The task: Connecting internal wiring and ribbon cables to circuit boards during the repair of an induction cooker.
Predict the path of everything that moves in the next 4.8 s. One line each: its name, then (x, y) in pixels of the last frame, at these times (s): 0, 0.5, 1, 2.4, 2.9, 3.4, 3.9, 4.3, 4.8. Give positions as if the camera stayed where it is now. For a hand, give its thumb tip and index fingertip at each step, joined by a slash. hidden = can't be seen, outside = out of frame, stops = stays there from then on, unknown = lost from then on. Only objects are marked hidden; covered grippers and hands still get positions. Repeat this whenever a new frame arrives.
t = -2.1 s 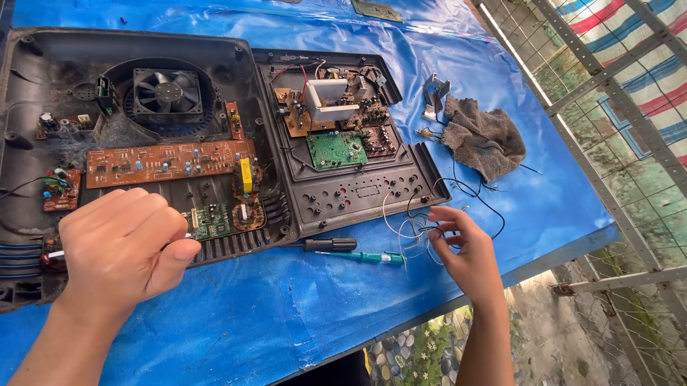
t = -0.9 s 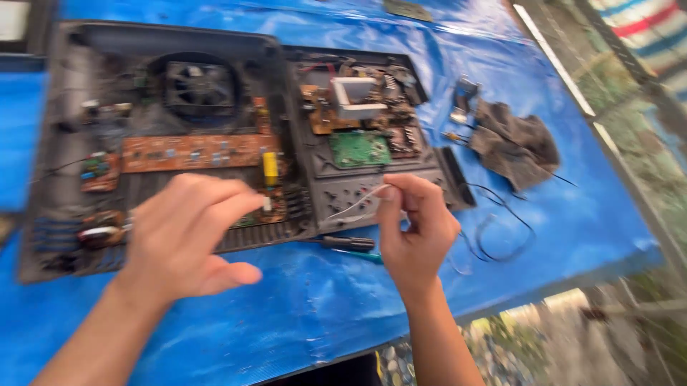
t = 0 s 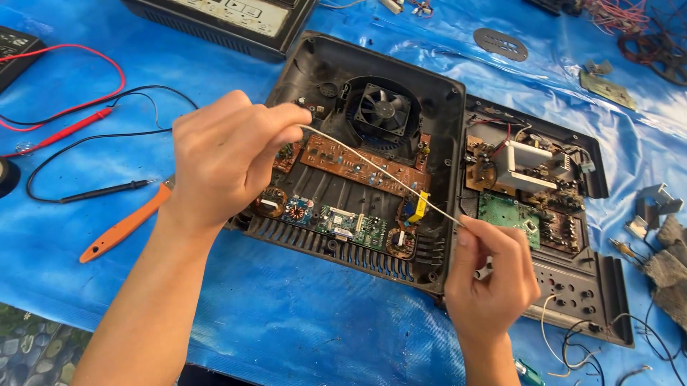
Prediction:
short white wire: (378, 168) (420, 134) (389, 201) (321, 198) (326, 186) (323, 185) (325, 190) (320, 190) (319, 181)
left hand: (296, 129)/(306, 117) (322, 124)/(331, 120) (343, 161)/(341, 162) (299, 174)/(308, 171) (298, 186)/(304, 186) (302, 199)/(283, 205) (305, 208)/(296, 208) (297, 203)/(280, 203) (303, 198)/(277, 198)
right hand: (466, 227)/(465, 223) (483, 232)/(490, 234) (437, 236)/(447, 246) (363, 214)/(360, 207) (365, 215)/(362, 207) (359, 216)/(358, 210) stops

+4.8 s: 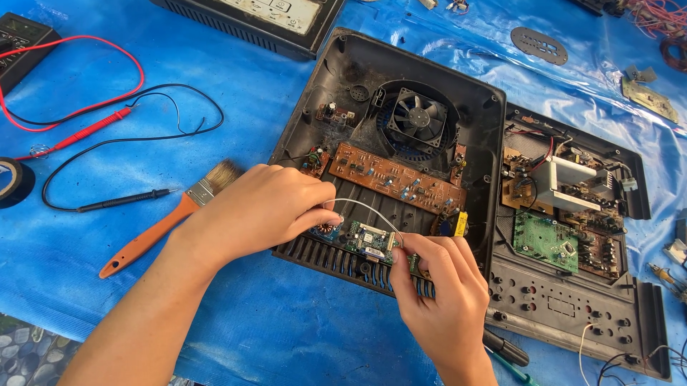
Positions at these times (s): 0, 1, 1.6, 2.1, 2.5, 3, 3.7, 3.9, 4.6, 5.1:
short white wire: (355, 203) (355, 210) (350, 219) (353, 215) (350, 226) (348, 232) (371, 245) (386, 234) (366, 272) (345, 260)
left hand: (336, 219)/(308, 218) (338, 231)/(311, 224) (326, 231)/(320, 233) (326, 222)/(317, 226) (325, 229)/(326, 231) (318, 239)/(329, 226) (315, 221)/(330, 227) (310, 217)/(320, 229) (325, 220)/(322, 227) (329, 219)/(315, 229)
right hand: (398, 248)/(399, 242) (398, 247)/(399, 239) (398, 248)/(399, 239) (398, 248)/(400, 239) (400, 246)/(399, 239) (400, 244)/(401, 239) (430, 244)/(427, 240) (454, 240)/(449, 236) (422, 248)/(414, 243) (399, 258)/(394, 257)

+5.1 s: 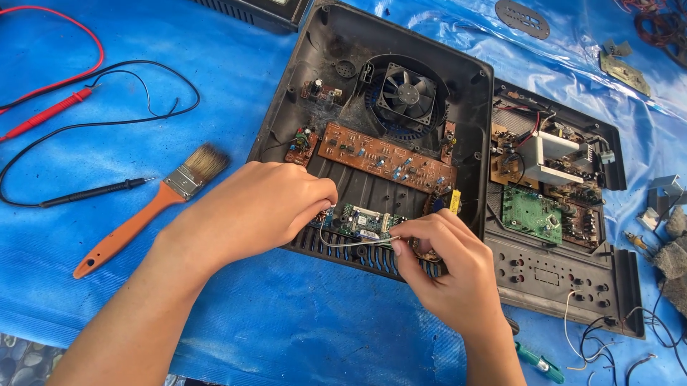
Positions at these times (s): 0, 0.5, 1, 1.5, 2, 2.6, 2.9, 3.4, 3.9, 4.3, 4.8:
short white wire: (341, 246) (358, 242) (361, 246) (360, 245) (359, 246) (373, 224) (373, 230) (362, 241) (364, 240) (359, 233) (354, 230)
left hand: (322, 203)/(308, 215) (323, 203)/(309, 214) (322, 202)/(313, 209) (324, 203)/(313, 209) (325, 202)/(310, 211) (321, 203)/(308, 213) (322, 204)/(306, 212) (319, 204)/(308, 212) (324, 200)/(311, 208) (338, 191)/(313, 206) (368, 205)/(365, 212)
right hand: (397, 240)/(393, 239) (412, 223)/(407, 214) (413, 222)/(407, 217) (414, 222)/(408, 215) (411, 224)/(404, 218) (431, 220)/(427, 211) (433, 222)/(429, 219) (417, 222)/(413, 221) (421, 222)/(418, 217) (423, 231)/(420, 228) (416, 229)/(418, 228)

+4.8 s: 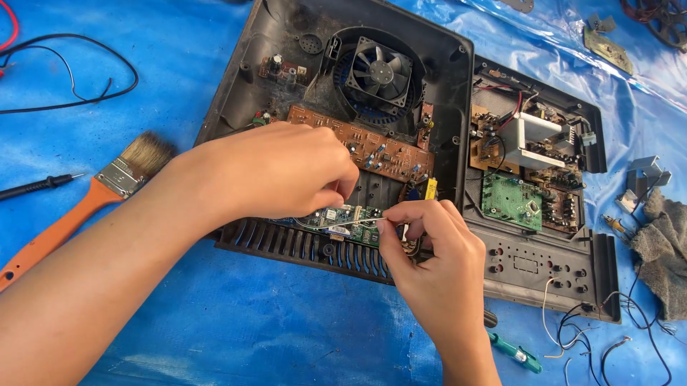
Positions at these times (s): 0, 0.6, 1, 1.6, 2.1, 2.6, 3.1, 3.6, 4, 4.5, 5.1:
short white wire: (318, 227) (323, 232) (321, 231) (303, 228) (300, 228) (332, 225) (344, 231) (325, 236) (320, 240) (327, 238) (330, 238)
left hand: (333, 199)/(331, 206) (346, 204)/(344, 205) (332, 212)/(330, 205) (315, 188)/(315, 205) (317, 190)/(319, 204) (319, 195)/(320, 207) (340, 215)/(341, 203) (341, 213)/(339, 211) (345, 211)/(338, 214) (338, 214)/(339, 217) (380, 211)/(359, 212)
right hand: (386, 225)/(388, 224) (382, 224)/(385, 225) (380, 222)/(382, 225) (369, 215)/(369, 222) (366, 211)/(367, 215) (397, 218)/(395, 217) (418, 224)/(415, 223) (396, 225)/(394, 222) (394, 221)/(395, 223) (414, 213)/(416, 210) (408, 219)/(408, 216)

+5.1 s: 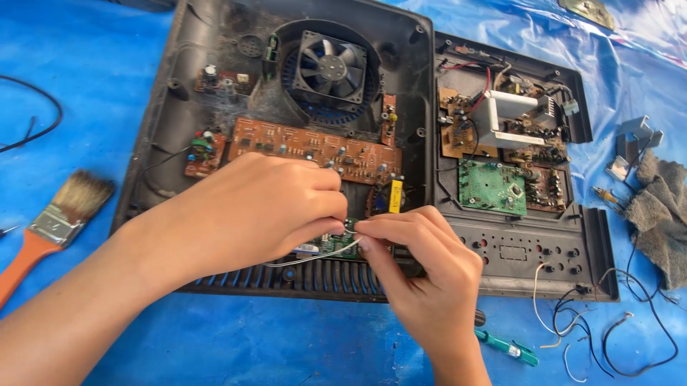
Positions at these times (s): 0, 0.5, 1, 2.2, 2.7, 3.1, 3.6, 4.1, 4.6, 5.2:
short white wire: (279, 265) (292, 281) (319, 313) (305, 321) (308, 321) (316, 321) (306, 327) (305, 311) (301, 302) (295, 304)
left hand: (337, 225)/(316, 228) (333, 207)/(316, 203) (334, 221)/(334, 225) (333, 230)/(314, 235) (309, 244)/(316, 231) (316, 215)/(313, 240) (333, 235)/(314, 245) (326, 229)/(319, 225) (300, 225)/(296, 226) (301, 216)/(288, 230)
right hand: (360, 234)/(359, 232) (356, 244)/(356, 241) (366, 243)/(367, 233) (351, 243)/(355, 243) (349, 246)/(351, 250) (358, 247)/(363, 254) (347, 250)/(356, 261) (354, 238)/(355, 228) (347, 234)/(346, 238) (333, 234)/(335, 234)

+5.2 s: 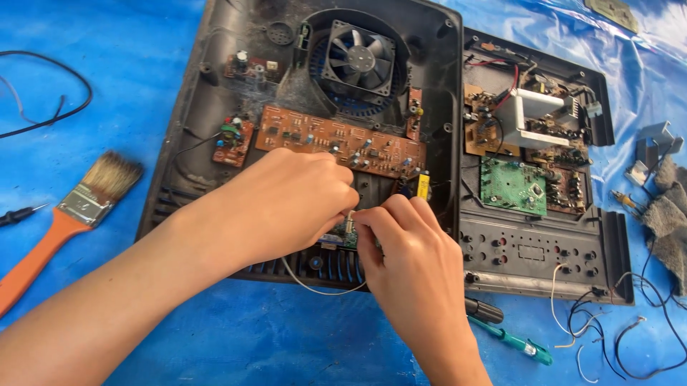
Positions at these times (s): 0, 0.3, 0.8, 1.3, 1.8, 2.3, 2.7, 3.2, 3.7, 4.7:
short white wire: (322, 293) (320, 294) (324, 293) (334, 289) (334, 290) (334, 286) (336, 287) stops
left hand: (329, 206)/(315, 220) (318, 202)/(314, 217) (314, 199)/(321, 218) (354, 220)/(333, 214) (360, 205)/(331, 214) (323, 196)/(320, 209) (316, 206)/(328, 219) (324, 203)/(335, 217) (327, 205)/(340, 217) (326, 208)/(341, 218)
right hand: (362, 225)/(364, 225) (362, 226)/(359, 225) (359, 225)/(356, 222) (373, 227)/(365, 224) (374, 220)/(378, 225) (368, 223)/(365, 218) (365, 220)/(363, 221) (364, 219)/(373, 236) (363, 226)/(372, 236) (357, 223)/(372, 242)

